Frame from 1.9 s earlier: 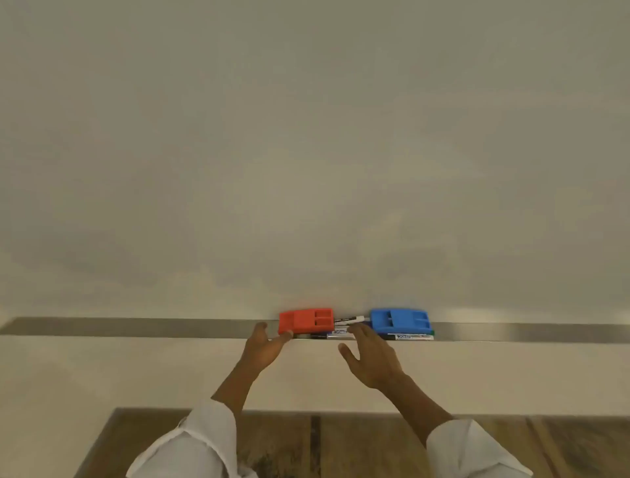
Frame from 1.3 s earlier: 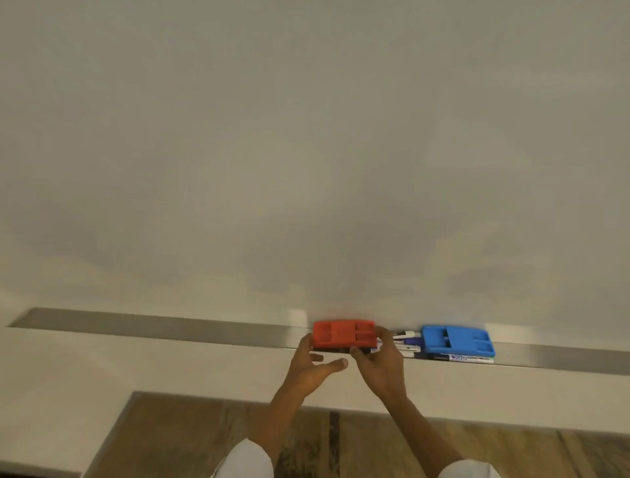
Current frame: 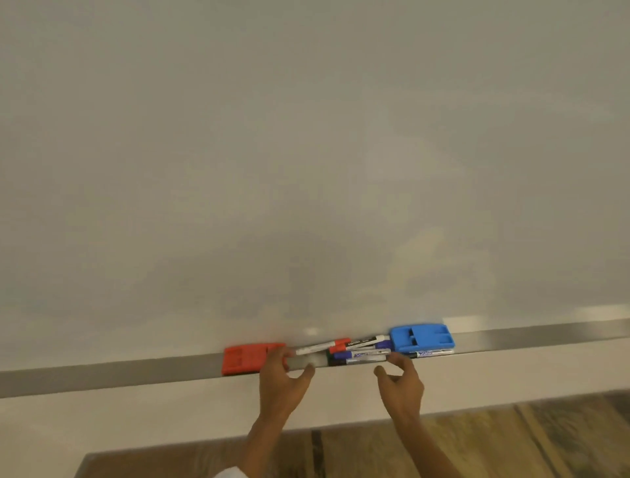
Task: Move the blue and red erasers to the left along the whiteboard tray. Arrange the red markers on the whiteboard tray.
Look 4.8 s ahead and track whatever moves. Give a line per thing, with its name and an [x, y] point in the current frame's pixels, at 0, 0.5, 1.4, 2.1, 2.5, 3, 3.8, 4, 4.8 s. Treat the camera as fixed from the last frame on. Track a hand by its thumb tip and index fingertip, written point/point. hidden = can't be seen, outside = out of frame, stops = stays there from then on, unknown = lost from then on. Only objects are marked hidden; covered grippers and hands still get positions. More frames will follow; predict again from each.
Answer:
blue eraser: [421, 338] [423, 337] [287, 359] [186, 359] [189, 362] stops
red marker with black label: [357, 344] [357, 344] [357, 344] [357, 344] [357, 344] [357, 344] [351, 341] [320, 348] [316, 344]
left hand: [314, 367]/[299, 357] [439, 360]/[408, 342] [294, 385]/[262, 363] [176, 376]/[158, 363] [189, 370]/[161, 360] [325, 361]/[309, 346] [357, 360]/[336, 341] [330, 364]/[304, 341] [326, 364]/[297, 339]
right hand: [378, 370]/[389, 358] [440, 343]/[460, 331] [302, 391]/[308, 357] [189, 395]/[202, 358] [216, 385]/[232, 348] [355, 365]/[363, 347] [360, 355]/[374, 335] [333, 370]/[347, 345] [321, 370]/[323, 352]

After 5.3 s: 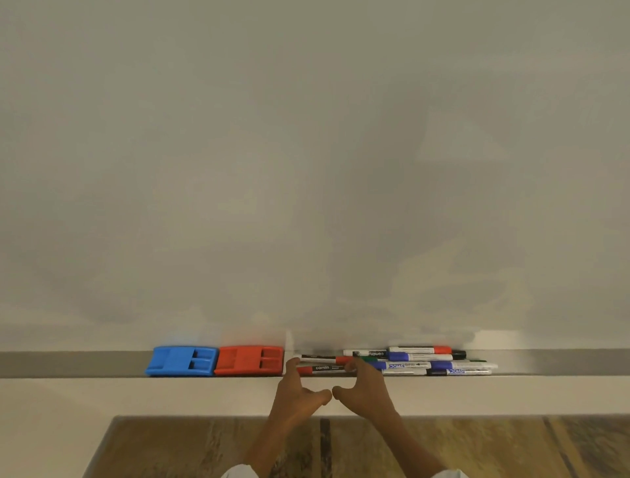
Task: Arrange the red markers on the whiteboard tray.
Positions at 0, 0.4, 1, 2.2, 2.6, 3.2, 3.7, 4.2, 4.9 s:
red marker with white barrel: [327, 360] [327, 360] [327, 349] [312, 351] [319, 355] [320, 362] [329, 361] stops
red marker with white barrel: [420, 350] [420, 350] [420, 350] [420, 350] [420, 350] [420, 350] [420, 350] [427, 349] [371, 330]
left hand: [332, 395]/[301, 357] [335, 389]/[311, 352] [327, 376]/[305, 347] [301, 346]/[287, 338] [309, 362]/[295, 349] [316, 378]/[301, 369] [379, 365]/[368, 353] [429, 366]/[404, 346] [382, 348]/[369, 322]
right hand: [330, 389]/[344, 368] [334, 379]/[347, 358] [335, 354]/[353, 337] [344, 359]/[349, 353] [348, 371]/[351, 356] [335, 381]/[345, 354] [410, 355]/[424, 347] [433, 356]/[455, 345] [370, 325]/[381, 311]

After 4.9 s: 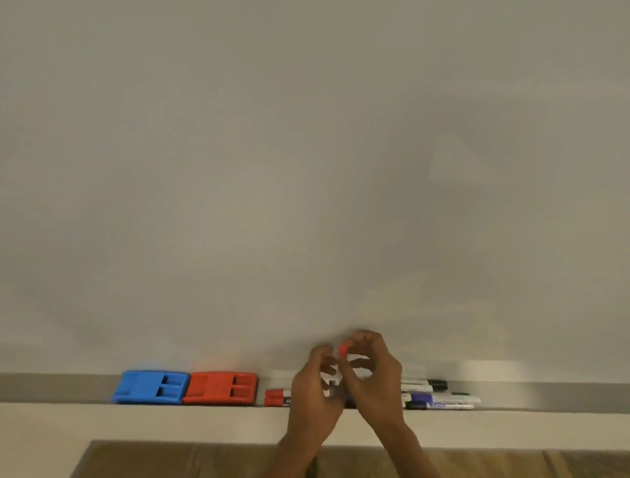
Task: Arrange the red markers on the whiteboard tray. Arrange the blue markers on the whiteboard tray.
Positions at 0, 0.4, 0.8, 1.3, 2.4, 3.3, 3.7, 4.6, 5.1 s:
red marker with white barrel: [342, 361] [265, 369] [281, 373] [295, 378] [307, 385] [295, 385] stops
blue marker: [379, 398] [379, 398] [379, 398] [379, 398] [379, 398] [379, 398] [377, 397] [370, 400] [399, 403]
left hand: [352, 380]/[339, 352] [263, 369]/[245, 358] [270, 371]/[253, 367] [289, 385]/[272, 373] [310, 393]/[303, 381] [378, 412]/[358, 385] [374, 409]/[352, 385] [373, 407]/[350, 390] [435, 411]/[405, 380]
right hand: [339, 356]/[349, 341] [290, 378]/[300, 364] [305, 401]/[308, 377] [311, 394]/[318, 378] [338, 406]/[336, 396] [440, 408]/[454, 394] [432, 402]/[436, 385] [399, 416]/[412, 394] [451, 401]/[466, 385]

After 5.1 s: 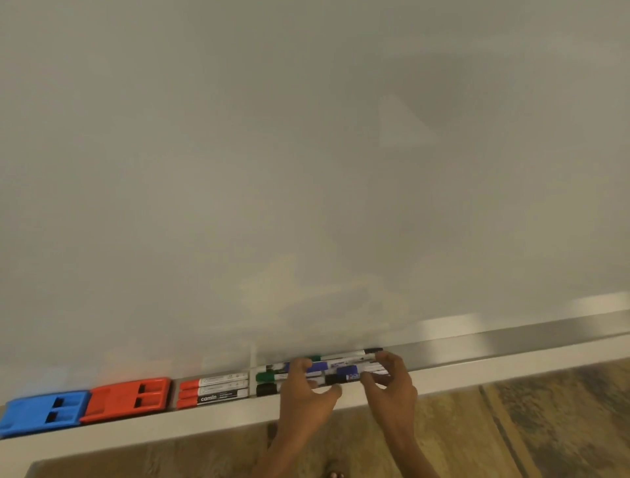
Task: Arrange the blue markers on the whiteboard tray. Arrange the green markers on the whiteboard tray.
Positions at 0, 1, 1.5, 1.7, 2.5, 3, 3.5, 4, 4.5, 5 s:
blue marker: [362, 369] [435, 363] [429, 362] stops
blue marker: [328, 376] [328, 376] [359, 370] [360, 370] [427, 355] [421, 355] stops
blue marker: [332, 364] [332, 364] [332, 364] [332, 364] [332, 364] [332, 364] [321, 364] [367, 352] [420, 347] [415, 346]
left hand: [342, 387]/[316, 360] [428, 392]/[408, 347] [374, 385]/[344, 360] [373, 384]/[341, 360] [439, 395]/[413, 357] [422, 372]/[399, 348] [320, 378]/[298, 365] [379, 383]/[353, 357] [430, 379]/[404, 348] [385, 374]/[367, 354]
right hand: [361, 372]/[376, 355] [452, 362]/[463, 349] [388, 373]/[398, 354] [387, 372]/[396, 355] [448, 353]/[456, 343] [442, 349]/[451, 337] [348, 378]/[353, 356] [387, 365]/[396, 344] [442, 355]/[452, 339] [421, 365]/[426, 347]

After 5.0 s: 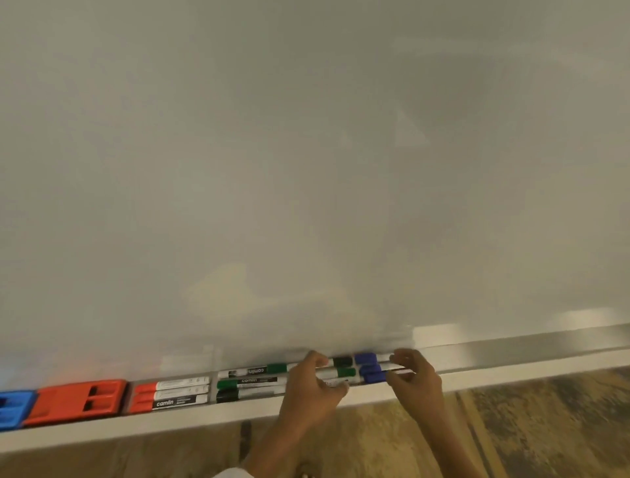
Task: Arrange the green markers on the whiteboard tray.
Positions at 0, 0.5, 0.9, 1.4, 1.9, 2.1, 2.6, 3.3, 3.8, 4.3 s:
green marker with black label: [252, 381] [252, 381] [250, 381] [250, 381] [256, 373] [281, 368] [288, 368] [237, 372] [233, 378] [245, 383]
left hand: [349, 386]/[333, 364] [263, 393]/[243, 376] [254, 401]/[229, 382] [253, 403]/[223, 375] [262, 400]/[233, 370] [284, 397]/[256, 362] [293, 402]/[262, 365] [253, 392]/[244, 368] [230, 382]/[227, 378] [244, 393]/[237, 388]
right hand: [388, 377]/[394, 358] [321, 392]/[324, 372] [274, 401]/[281, 373] [264, 407]/[280, 374] [274, 394]/[289, 367] [299, 386]/[318, 366] [306, 383]/[322, 363] [239, 376]/[231, 367] [227, 389]/[216, 377] [319, 391]/[325, 377]

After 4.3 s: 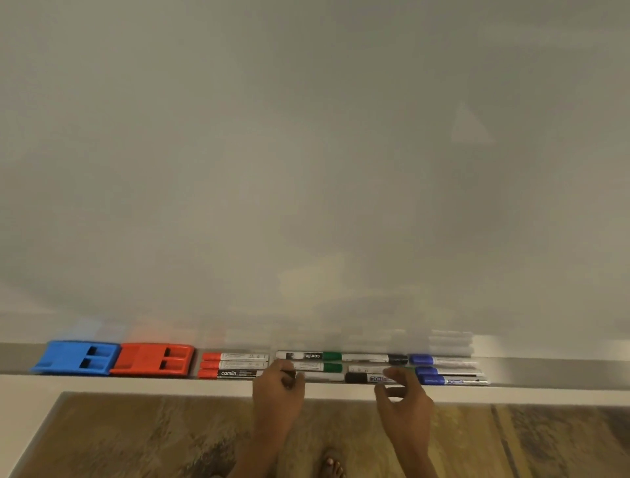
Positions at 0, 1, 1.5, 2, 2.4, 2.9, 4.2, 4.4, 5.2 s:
green marker with white barrel: [379, 371] [388, 370] [387, 369] [386, 366] [374, 357] [310, 358] [305, 357] stops
left hand: [304, 375]/[298, 369] [393, 397]/[369, 365] [394, 397]/[368, 369] [396, 395]/[365, 361] [383, 382]/[347, 348] [324, 380]/[287, 346] [323, 374]/[297, 351] [324, 375]/[298, 351] [290, 350]/[286, 349]
right hand: [378, 385]/[385, 373] [390, 390]/[408, 359] [390, 389]/[408, 358] [397, 379]/[412, 363] [389, 373]/[400, 363] [324, 373]/[339, 360] [319, 378]/[338, 350] [319, 381]/[338, 352] [321, 378]/[325, 350]

